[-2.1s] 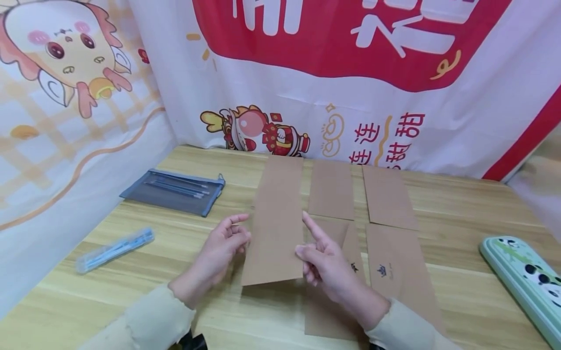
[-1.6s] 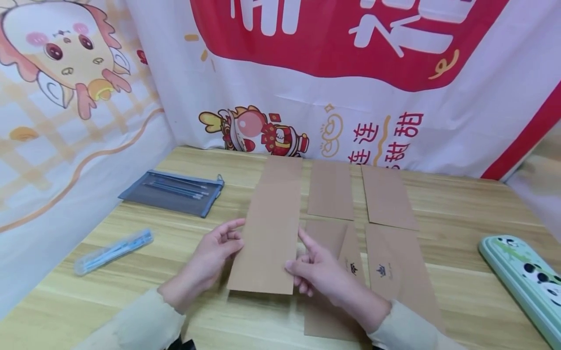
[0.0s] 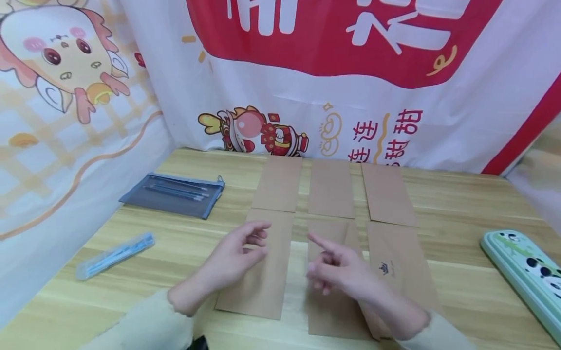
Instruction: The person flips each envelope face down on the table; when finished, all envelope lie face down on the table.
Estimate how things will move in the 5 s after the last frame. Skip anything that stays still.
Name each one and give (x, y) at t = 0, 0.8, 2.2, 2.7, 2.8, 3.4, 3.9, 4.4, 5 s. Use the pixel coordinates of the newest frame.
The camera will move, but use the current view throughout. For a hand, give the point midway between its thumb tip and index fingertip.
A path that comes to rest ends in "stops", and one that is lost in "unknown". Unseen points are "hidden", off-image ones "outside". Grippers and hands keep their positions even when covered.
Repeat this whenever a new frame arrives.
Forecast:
brown paper envelope: (337, 272) (337, 272) (324, 261) (303, 259) (303, 259) (307, 258) (317, 263) stops
left hand: (264, 238) (311, 254) (298, 239) (283, 231) (283, 230) (300, 222) (310, 222) stops
right hand: (303, 249) (360, 258) (341, 251) (312, 250) (309, 250) (307, 248) (316, 241) (311, 244) (305, 250)

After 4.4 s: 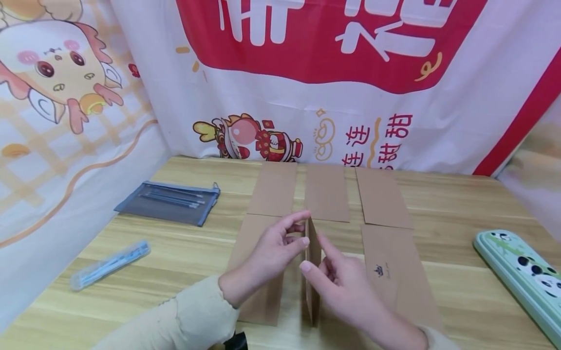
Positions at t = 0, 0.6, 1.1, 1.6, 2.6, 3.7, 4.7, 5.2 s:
brown paper envelope: (312, 262) (312, 264) (313, 253) (320, 236) (322, 261) (324, 272) stops
left hand: (306, 225) (303, 225) (308, 227) (283, 227) (289, 257) (293, 265) (340, 247) (359, 251)
right hand: (303, 248) (299, 253) (315, 250) (334, 237) (342, 265) (339, 281) (369, 254) (411, 257)

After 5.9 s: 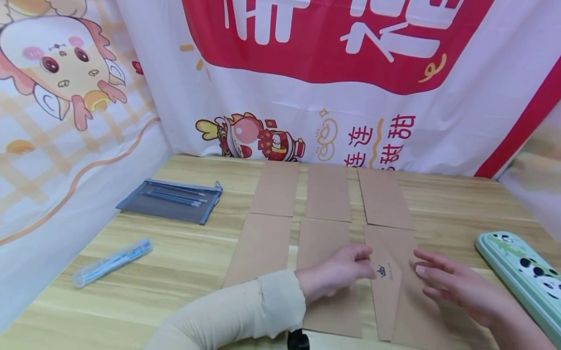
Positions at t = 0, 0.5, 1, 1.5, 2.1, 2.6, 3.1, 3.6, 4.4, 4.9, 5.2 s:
brown paper envelope: (401, 281) (401, 280) (399, 281) (387, 278) (373, 272) (375, 270) (385, 270) (390, 265) (394, 266) stops
left hand: (370, 262) (372, 263) (369, 257) (357, 252) (347, 243) (361, 240) (385, 241) (397, 240) (399, 239) (396, 238) (388, 237)
right hand: (412, 259) (419, 260) (415, 262) (399, 260) (381, 257) (375, 256) (381, 257) (387, 258) (403, 248) (390, 254) (393, 261)

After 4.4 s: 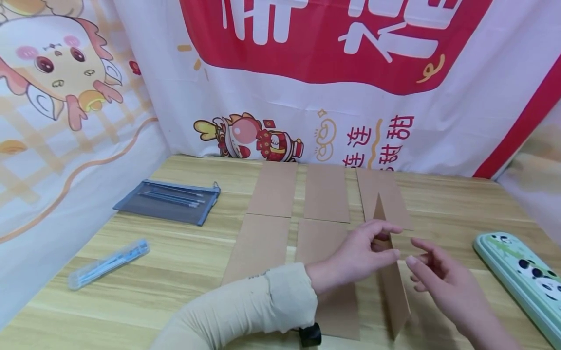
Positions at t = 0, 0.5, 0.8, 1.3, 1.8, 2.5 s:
brown paper envelope: (392, 267) (391, 269) (393, 265) (399, 248) (407, 242) (409, 262)
left hand: (397, 241) (394, 239) (386, 238) (364, 237) (369, 244) (368, 252)
right hand: (402, 249) (388, 255) (391, 262) (408, 252) (434, 242) (428, 266)

